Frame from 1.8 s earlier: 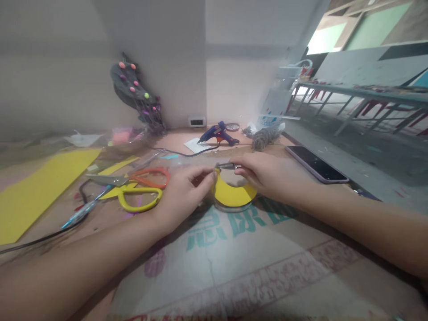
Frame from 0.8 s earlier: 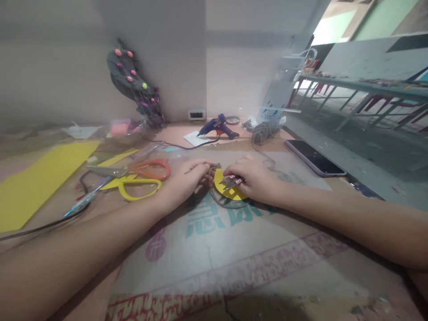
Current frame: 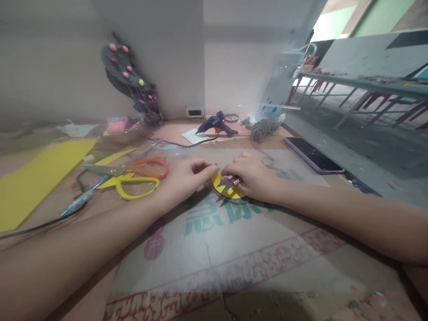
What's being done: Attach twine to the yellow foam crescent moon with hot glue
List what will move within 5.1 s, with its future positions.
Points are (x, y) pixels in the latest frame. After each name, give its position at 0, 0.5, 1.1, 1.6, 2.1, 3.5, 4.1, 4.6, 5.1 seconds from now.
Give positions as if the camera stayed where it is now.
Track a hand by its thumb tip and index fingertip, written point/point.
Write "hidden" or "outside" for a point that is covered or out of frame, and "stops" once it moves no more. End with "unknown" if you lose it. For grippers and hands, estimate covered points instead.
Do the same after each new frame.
small thread snips: (230, 184) (230, 182) (231, 182) (233, 179) (232, 163) (227, 165) stops
left hand: (218, 167)/(216, 175) (216, 167)/(218, 175) (216, 166)/(213, 179) (216, 167)/(213, 174) (211, 171)/(208, 177) (211, 175)/(209, 179) stops
right hand: (225, 178)/(222, 179) (227, 176)/(222, 178) (228, 177)/(223, 179) (230, 177)/(222, 168) (228, 169)/(225, 161) (225, 169)/(224, 164) stops

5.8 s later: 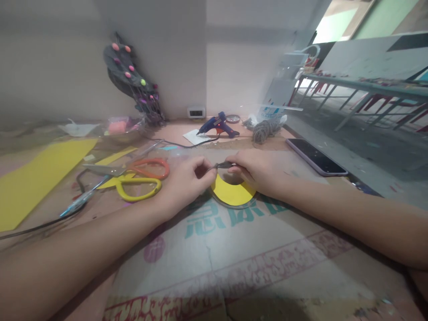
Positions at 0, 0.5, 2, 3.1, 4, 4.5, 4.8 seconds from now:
yellow foam crescent moon: (234, 194) (233, 195) (233, 194) (237, 196) (235, 163) stops
small thread snips: (228, 165) (227, 168) (229, 162) (232, 153) stops
left hand: (215, 171)/(212, 177) (212, 177)/(210, 181) (215, 169)/(213, 176) (220, 169)/(217, 175) (206, 151)/(206, 160) stops
right hand: (227, 168)/(225, 163) (228, 171)/(225, 166) (228, 166)/(226, 161) (236, 151)/(230, 141) (230, 157)/(235, 170) (229, 160)/(235, 173) (229, 161)/(233, 172)

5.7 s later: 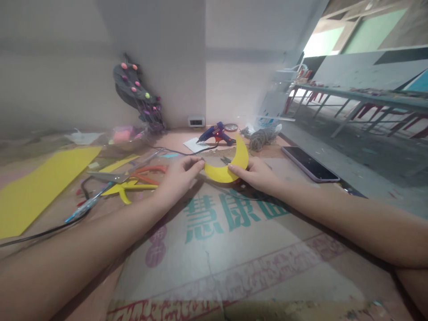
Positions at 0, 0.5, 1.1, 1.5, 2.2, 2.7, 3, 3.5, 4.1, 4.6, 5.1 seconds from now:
yellow foam crescent moon: (232, 172) (232, 172) (232, 172) (232, 171) (232, 172) (232, 170) (232, 171) (232, 170) (229, 169) (227, 181) (242, 177)
small thread snips: (227, 161) (227, 161) (227, 161) (227, 161) (227, 161) (227, 161) (227, 161) (227, 161) (230, 163) (232, 164) (253, 128)
left hand: (206, 161)/(206, 165) (206, 162)/(205, 165) (204, 160)/(204, 166) (202, 157)/(203, 170) (207, 160)/(205, 167) (205, 160)/(205, 167) (206, 160)/(205, 167) (206, 160)/(205, 167) (200, 156)/(198, 167) (217, 171)/(212, 177) (218, 175)/(213, 178)
right hand: (227, 167)/(232, 180) (227, 168)/(232, 180) (228, 167)/(232, 180) (228, 166)/(234, 180) (227, 168)/(232, 180) (228, 166)/(234, 178) (228, 166)/(232, 178) (229, 166)/(234, 179) (229, 184)/(215, 166) (237, 168)/(234, 167) (256, 128)/(248, 135)

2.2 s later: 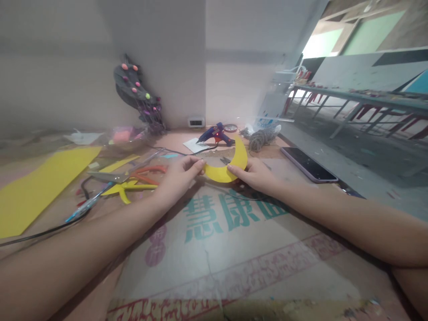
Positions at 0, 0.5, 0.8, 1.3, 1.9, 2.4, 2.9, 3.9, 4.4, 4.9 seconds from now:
yellow foam crescent moon: (231, 172) (231, 170) (231, 171) (231, 171) (228, 169) (227, 181) (241, 178) (230, 192) stops
small thread snips: (227, 161) (227, 161) (227, 161) (227, 161) (230, 163) (232, 164) (252, 128) (225, 170) stops
left hand: (206, 161)/(205, 168) (205, 160)/(204, 167) (205, 160)/(205, 167) (206, 160)/(204, 167) (200, 157)/(197, 167) (216, 172)/(212, 177) (218, 175)/(213, 178) stops
right hand: (227, 168)/(232, 181) (228, 166)/(233, 179) (227, 166)/(232, 178) (228, 166)/(233, 179) (228, 185)/(215, 166) (236, 168)/(233, 168) (255, 129)/(248, 136) (229, 173)/(226, 168) stops

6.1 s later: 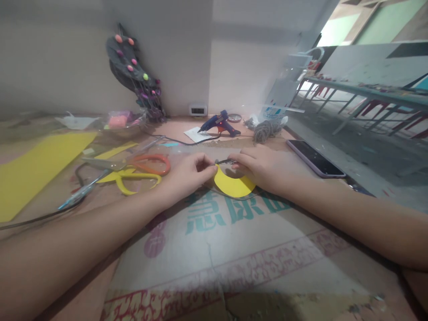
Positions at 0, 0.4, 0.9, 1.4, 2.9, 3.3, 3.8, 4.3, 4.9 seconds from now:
small thread snips: (229, 161) (229, 161) (229, 161) (229, 161) (236, 187) (235, 191) stops
right hand: (235, 165)/(230, 160) (232, 165)/(228, 158) (233, 165)/(229, 159) (234, 165)/(229, 159) (231, 180)/(232, 180) (227, 182)/(232, 182) stops

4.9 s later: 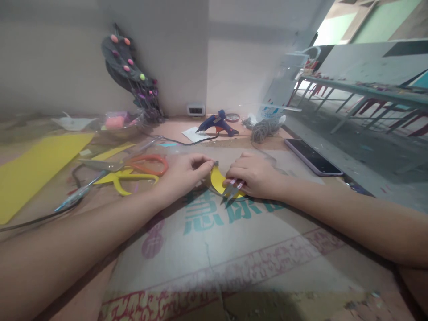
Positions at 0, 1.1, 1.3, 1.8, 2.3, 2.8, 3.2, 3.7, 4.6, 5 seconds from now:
yellow foam crescent moon: (224, 187) (225, 187) (225, 188) (226, 190) (230, 192) stops
small thread snips: (232, 190) (233, 188) (235, 190) (236, 191) (231, 170) (227, 164) stops
right hand: (224, 181)/(229, 181) (225, 182)/(229, 181) (226, 183)/(229, 182) (226, 183)/(231, 182) (226, 181)/(228, 165) (230, 165)/(225, 159) stops

